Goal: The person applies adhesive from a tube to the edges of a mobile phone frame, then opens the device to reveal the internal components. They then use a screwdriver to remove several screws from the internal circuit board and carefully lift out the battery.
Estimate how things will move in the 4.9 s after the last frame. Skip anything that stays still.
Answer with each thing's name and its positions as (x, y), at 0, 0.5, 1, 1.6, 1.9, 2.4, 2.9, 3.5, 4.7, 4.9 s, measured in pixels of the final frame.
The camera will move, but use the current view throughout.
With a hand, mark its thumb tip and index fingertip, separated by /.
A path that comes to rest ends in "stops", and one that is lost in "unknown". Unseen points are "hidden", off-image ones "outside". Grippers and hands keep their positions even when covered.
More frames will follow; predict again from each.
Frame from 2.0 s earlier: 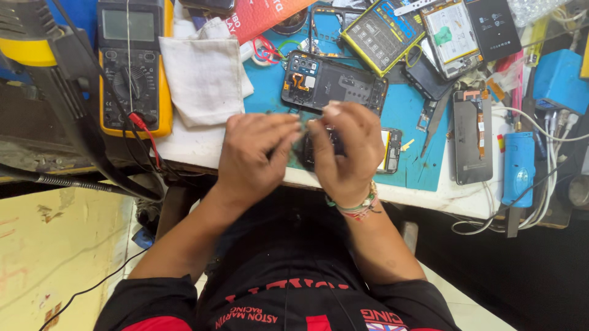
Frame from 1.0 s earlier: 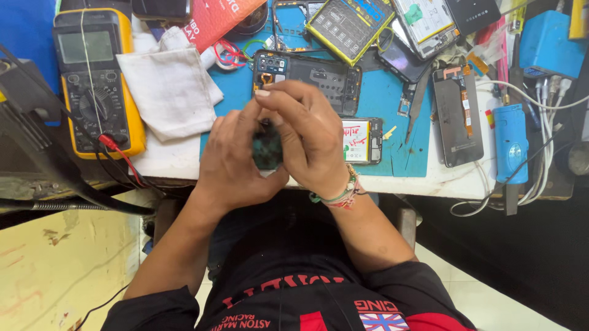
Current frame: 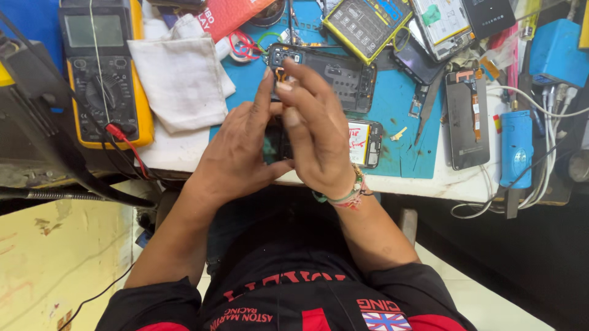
red precision screwdriver: hidden (322, 102) (359, 152) (338, 139) (343, 136) (395, 159) (336, 160) (309, 164) (317, 162) (315, 163)
left hand: (291, 167)/(265, 70) (299, 145)/(293, 99) (304, 127)/(305, 71) (294, 172)/(275, 89) (295, 173)/(284, 96) (293, 171)/(277, 90) (295, 171)/(278, 91) (292, 171)/(276, 91) (293, 169)/(281, 110) (294, 168)/(280, 113)
right hand: (287, 113)/(281, 91) (331, 92)/(361, 63) (331, 137)/(353, 107) (308, 137)/(321, 124) (313, 137)/(322, 128) (367, 156)/(389, 135) (340, 156)/(369, 140) (309, 173)/(314, 162) (322, 163)/(326, 154) (324, 163)/(327, 153)

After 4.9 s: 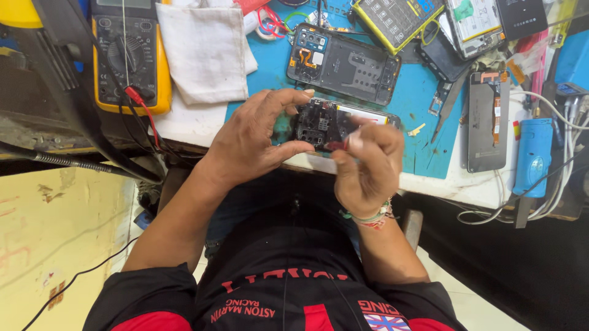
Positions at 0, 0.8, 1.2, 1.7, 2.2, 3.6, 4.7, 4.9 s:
red precision screwdriver: (339, 145) (353, 141) (408, 132) (403, 129) (401, 126) (410, 99) (413, 107) (413, 108)
black motherboard cover plate: (319, 124) (319, 124) (325, 124) (321, 104) (336, 28) (336, 40) stops
left hand: (313, 152)/(306, 91) (313, 154)/(296, 111) (313, 154)/(309, 99) (322, 138)/(293, 91) (336, 65)/(336, 38) (316, 155)/(310, 118) (308, 148)/(314, 136) (308, 142)/(310, 130)
right hand: (347, 147)/(353, 136) (358, 147)/(384, 128) (423, 141)/(459, 127) (426, 132)/(459, 116) (422, 130)/(457, 114) (416, 110)/(419, 89) (403, 119)/(411, 105) (401, 117)/(410, 106)

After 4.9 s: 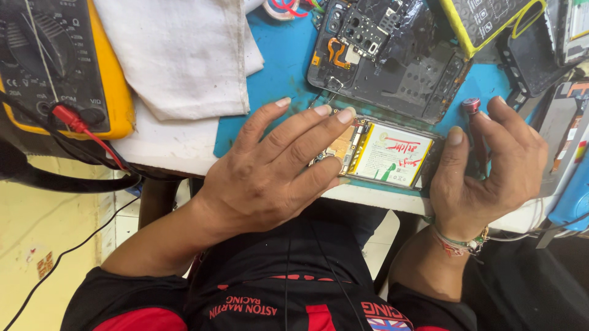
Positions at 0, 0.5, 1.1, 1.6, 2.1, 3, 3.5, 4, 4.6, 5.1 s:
red precision screwdriver: (474, 118) (473, 115) (488, 118) stops
phone display panel with orange flex cable: (561, 143) (561, 143) (561, 143) (561, 143) (561, 143) (581, 142) (572, 181) (487, 220) (465, 294) (420, 253)
left hand: (328, 174)/(332, 157) (337, 180)/(332, 151) (338, 181)/(333, 154) (335, 184)/(325, 157) (337, 186)/(327, 161) (341, 192)/(337, 165) (338, 191)/(342, 187) (410, 273)/(435, 268) (428, 317)/outside (433, 275)/(441, 250)
right hand: (455, 131)/(475, 122) (453, 133)/(472, 124) (448, 145)/(469, 137) (363, 142)/(365, 128) (358, 147)/(351, 125) (525, 172)/outside (508, 218)/outside (442, 262)/(549, 292) (414, 295)/outside (429, 283)/(460, 297)

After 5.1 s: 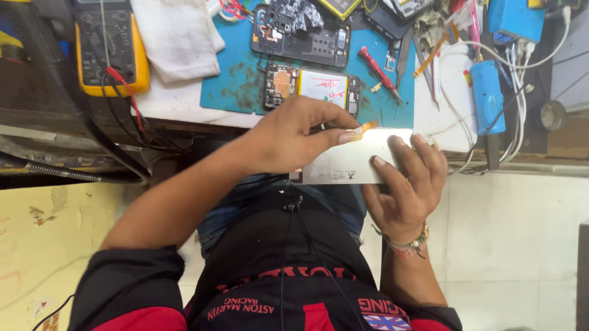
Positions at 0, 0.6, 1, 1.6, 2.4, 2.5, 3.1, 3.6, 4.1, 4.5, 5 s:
phone display panel with orange flex cable: (354, 157) (349, 153) (371, 95) (364, 89) (379, 91) (380, 90) (381, 95) (374, 92) (383, 95) (389, 95) (359, 97)
left hand: (348, 138)/(355, 132) (299, 116)/(306, 106) (289, 89)/(283, 93) (281, 95)/(277, 88) (289, 128)/(277, 92) (289, 128)/(276, 91) (288, 128)/(273, 95) (290, 127)/(273, 96) (288, 129)/(273, 97) stops
right hand: (366, 175)/(379, 160) (378, 161)/(379, 152) (392, 89)/(404, 73) (298, 95)/(299, 91) (294, 98)/(303, 95) (291, 100)/(304, 94) (293, 104)/(308, 94) (289, 105)/(304, 92) (288, 102)/(300, 88) (308, 102)/(311, 88) (318, 115)/(323, 117)

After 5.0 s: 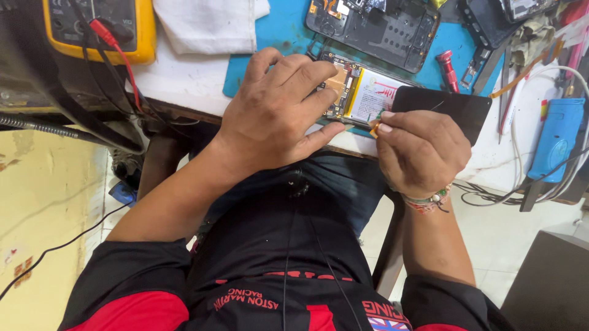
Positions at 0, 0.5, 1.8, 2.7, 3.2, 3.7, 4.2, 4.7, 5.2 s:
phone display panel with orange flex cable: (440, 114) (441, 113) (447, 112) (475, 112) hidden hidden hidden hidden hidden
left hand: (333, 128)/(329, 92) (336, 124)/(330, 90) (334, 118)/(332, 111) (324, 122)/(335, 68) (339, 113)/(333, 53) (341, 116)/(335, 53) (345, 113)/(334, 54) (342, 115)/(332, 56) (337, 117)/(333, 55)
right hand: (378, 122)/(388, 129) (374, 121)/(387, 130) (349, 119)/(358, 110) (367, 102)/(351, 89) (380, 87)/(367, 77) (381, 80)/(369, 74) (381, 83)/(368, 76) (379, 89)/(366, 80) (392, 98)/(362, 81)

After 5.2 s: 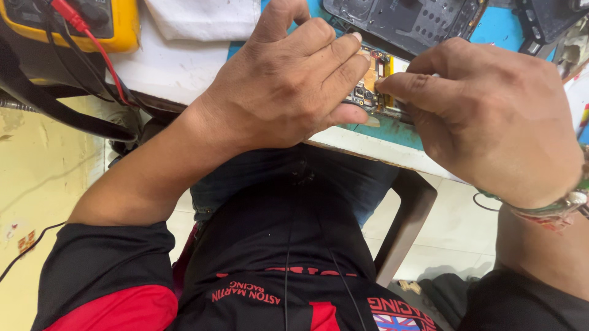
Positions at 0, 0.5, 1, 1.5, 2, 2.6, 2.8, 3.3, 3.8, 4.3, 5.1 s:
phone display panel with orange flex cable: hidden hidden (514, 114) (546, 143) (498, 122) (508, 111) stops
left hand: (350, 125)/(351, 52) (350, 125)/(349, 54) (347, 128)/(354, 63) (337, 126)/(345, 70) (339, 129)/(345, 81) (346, 129)/(354, 96) (346, 127)/(353, 98) (340, 126)/(350, 98) (343, 125)/(355, 85) (352, 140)/(357, 98) (347, 140)/(346, 103)
right hand: (417, 106)/(384, 86) (388, 128)/(381, 93) (372, 127)/(373, 97) (390, 111)/(391, 82) (378, 130)/(375, 102) (377, 126)/(378, 99) (374, 129)/(376, 102) (375, 130)/(377, 104) (366, 127)/(372, 101) (363, 135)/(366, 104) (362, 96)/(357, 76)

